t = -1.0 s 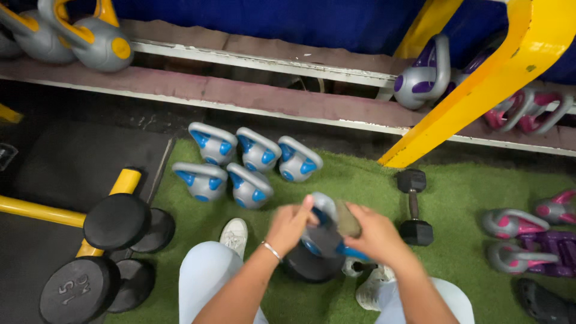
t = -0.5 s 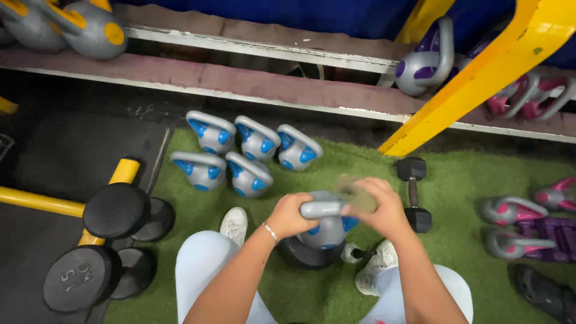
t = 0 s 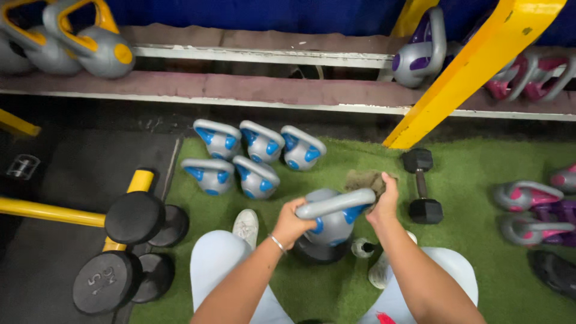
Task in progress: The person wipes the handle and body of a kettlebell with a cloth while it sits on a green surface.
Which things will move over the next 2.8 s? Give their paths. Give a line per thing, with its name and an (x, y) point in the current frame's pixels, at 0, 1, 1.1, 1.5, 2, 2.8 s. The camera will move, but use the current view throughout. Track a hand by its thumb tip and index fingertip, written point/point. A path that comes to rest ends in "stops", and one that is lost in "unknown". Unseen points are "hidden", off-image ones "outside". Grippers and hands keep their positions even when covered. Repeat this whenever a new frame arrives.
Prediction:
olive-brown cloth: (364, 184) (357, 194) (368, 198) (336, 202) (351, 194) (373, 218)
left hand: (315, 224)/(313, 212) (324, 219)/(323, 218) (304, 190)/(320, 212) (305, 187)/(321, 210) (301, 189)/(312, 218) (312, 194)/(313, 218)
right hand: (385, 176)/(372, 175) (359, 203)/(356, 187) (367, 207)/(369, 186) (323, 219)/(318, 205) (336, 208)/(337, 210) (391, 208)/(381, 203)

